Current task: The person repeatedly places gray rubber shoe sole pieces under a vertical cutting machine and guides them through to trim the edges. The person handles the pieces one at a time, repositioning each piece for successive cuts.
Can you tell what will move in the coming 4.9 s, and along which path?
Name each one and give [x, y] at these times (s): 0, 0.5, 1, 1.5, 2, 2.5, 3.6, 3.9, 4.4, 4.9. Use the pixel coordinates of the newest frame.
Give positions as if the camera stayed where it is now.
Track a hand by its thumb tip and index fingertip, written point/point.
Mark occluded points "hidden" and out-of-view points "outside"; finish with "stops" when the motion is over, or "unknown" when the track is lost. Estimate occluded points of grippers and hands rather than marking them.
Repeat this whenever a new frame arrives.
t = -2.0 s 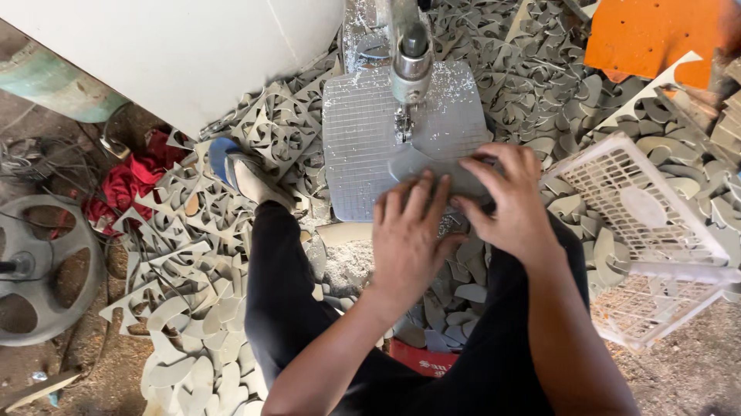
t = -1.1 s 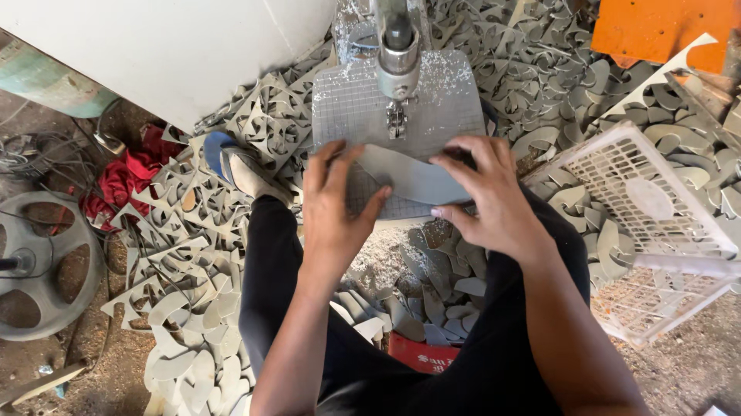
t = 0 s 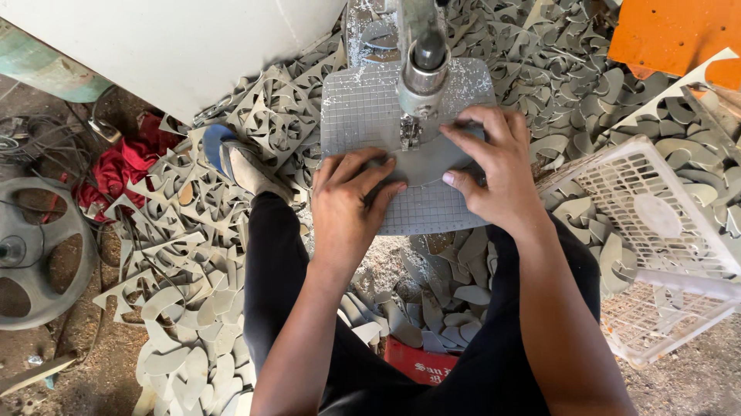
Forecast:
left hand: [402, 188]/[392, 163] [401, 183]/[390, 158] [398, 183]/[388, 157] [395, 180]/[385, 150] [384, 171]/[374, 142] [411, 183]/[372, 143] [408, 169]/[391, 113] [406, 164]/[393, 110] [417, 190]/[386, 135] [409, 180]/[392, 125]
right hand: [446, 180]/[444, 131] [444, 176]/[441, 126] [443, 174]/[440, 125] [439, 176]/[444, 128] [434, 178]/[447, 132] [425, 183]/[453, 138] [433, 211]/[458, 164] [425, 208]/[456, 169] [424, 211]/[456, 170] [430, 216]/[451, 172]

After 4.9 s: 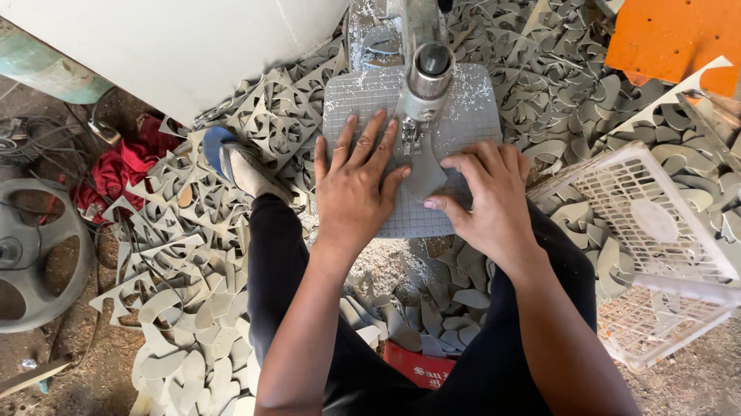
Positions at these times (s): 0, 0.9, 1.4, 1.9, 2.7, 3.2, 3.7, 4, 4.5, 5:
gray curved rubber sole piece: [421, 159] [422, 160] [427, 158] [424, 152] [424, 140] [422, 136] [418, 134] [411, 131] [401, 125] [396, 120]
left hand: [407, 171]/[393, 121] [399, 169]/[393, 158] [413, 192]/[396, 154] [410, 186]/[395, 149] [405, 176]/[392, 138] [403, 172]/[390, 135] [401, 167]/[388, 131] [400, 163]/[387, 127] [400, 158]/[387, 124] [399, 153]/[390, 116]
right hand: [425, 204]/[445, 165] [409, 198]/[440, 128] [412, 202]/[442, 124] [409, 205]/[444, 124] [409, 200]/[444, 122] [411, 197]/[441, 125] [409, 196]/[441, 124] stops

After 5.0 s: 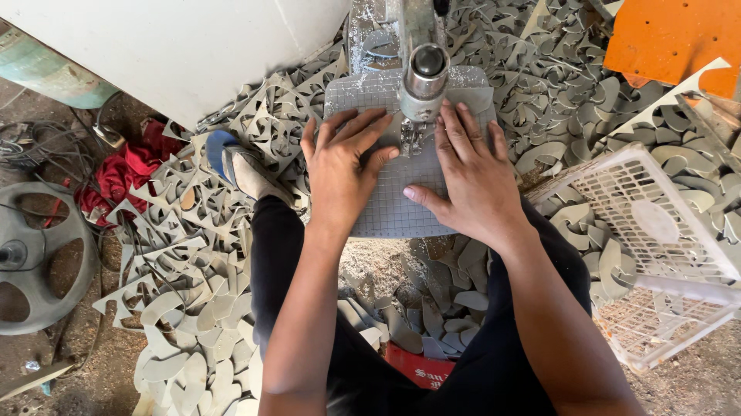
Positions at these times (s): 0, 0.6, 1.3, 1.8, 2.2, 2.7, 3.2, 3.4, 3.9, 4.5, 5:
gray curved rubber sole piece: [396, 121] [392, 115] [364, 126] [410, 207] [645, 267] hidden hidden hidden hidden hidden hidden
gray angular rubber sole piece: hidden hidden hidden hidden hidden hidden [422, 286] [443, 293] [430, 185] [424, 195] [423, 186]
left hand: [399, 154]/[389, 118] [396, 152]/[396, 124] [381, 187]/[360, 169] [404, 263]/[401, 257] [437, 351]/[442, 329] [424, 275]/[406, 241] [430, 272]/[420, 271] [432, 292]/[430, 281] [391, 188]/[369, 192] [413, 213]/[386, 170] [418, 205]/[389, 156]
right hand: [408, 192]/[444, 123] [419, 172]/[443, 120] [535, 138]/[543, 104] [464, 284]/[437, 257] [661, 297]/[690, 258] [468, 152]/[478, 131] [471, 151]/[478, 130] [469, 149]/[475, 128] [498, 158]/[498, 130] [451, 227]/[454, 188] [448, 214]/[452, 177]

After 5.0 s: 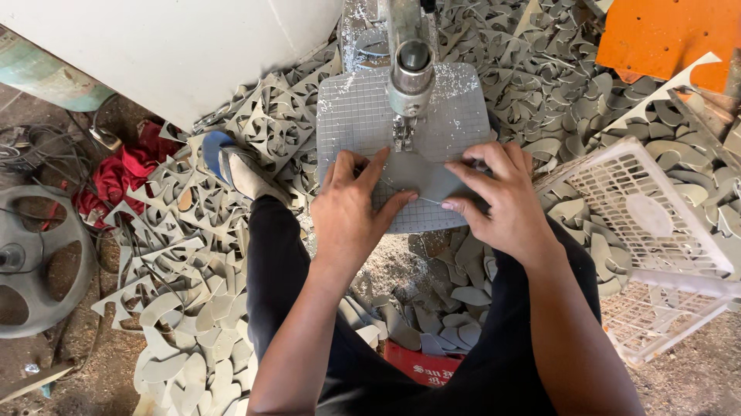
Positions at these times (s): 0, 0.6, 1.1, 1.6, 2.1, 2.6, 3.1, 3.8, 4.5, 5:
gray angular rubber sole piece: [419, 179] [420, 178] [420, 177] [421, 174] [421, 172] [420, 171] [415, 169] [414, 165] stops
left hand: [414, 198]/[385, 150] [415, 197]/[384, 149] [415, 195]/[385, 148] [414, 194]/[386, 144] [410, 190]/[389, 140] [403, 188]/[389, 130] [415, 187]/[377, 137] [413, 177]/[377, 131] [408, 173]/[384, 117] [401, 167]/[383, 113]
right hand: [445, 207]/[449, 169] [444, 206]/[449, 169] [445, 204]/[449, 166] [442, 200]/[451, 163] [437, 198]/[448, 162] [431, 199]/[445, 164] [423, 194]/[441, 163] [416, 190]/[440, 159] [407, 186]/[437, 159] [403, 179]/[431, 159]

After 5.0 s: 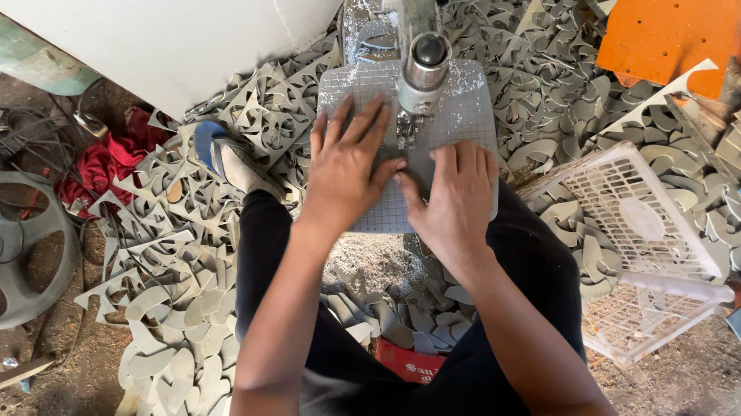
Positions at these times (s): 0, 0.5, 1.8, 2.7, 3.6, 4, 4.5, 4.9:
gray angular rubber sole piece: [417, 159] [417, 169] [408, 168] [402, 161] [393, 145] [388, 139] [387, 130] [386, 123]
left hand: [402, 165]/[385, 108] [406, 175]/[381, 126] [397, 153]/[373, 106] [410, 200]/[384, 134] [384, 179]/[352, 119] [379, 169]/[349, 119] [375, 155]/[363, 133] [376, 146]/[369, 122]
right hand: [404, 177]/[433, 158] [429, 218]/[447, 169] [393, 216]/[433, 131] [404, 219]/[436, 126] [416, 207]/[435, 140] stops

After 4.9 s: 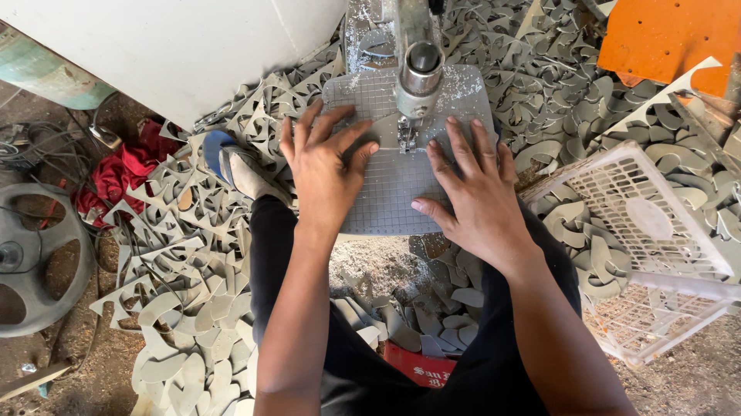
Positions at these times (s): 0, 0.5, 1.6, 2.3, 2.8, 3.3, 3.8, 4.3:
gray angular rubber sole piece: [387, 128] [390, 114] [530, 226] hidden hidden hidden hidden hidden
gray rubber sole piece with brown stain: hidden hidden hidden hidden hidden [457, 288] [434, 199] [461, 221]
left hand: [377, 151]/[370, 128] [372, 129]/[385, 107] [388, 265]/[407, 250] [432, 299]/[434, 285] [433, 312]/[430, 297] [398, 273]/[401, 270] [378, 198]/[375, 210] [416, 224]/[394, 180]
right hand: [417, 206]/[432, 146] [419, 202]/[430, 148] [534, 288]/[541, 251] [461, 164]/[485, 125] [459, 168]/[480, 129] [514, 164]/[515, 137] [471, 201]/[483, 157] [481, 223]/[473, 186]

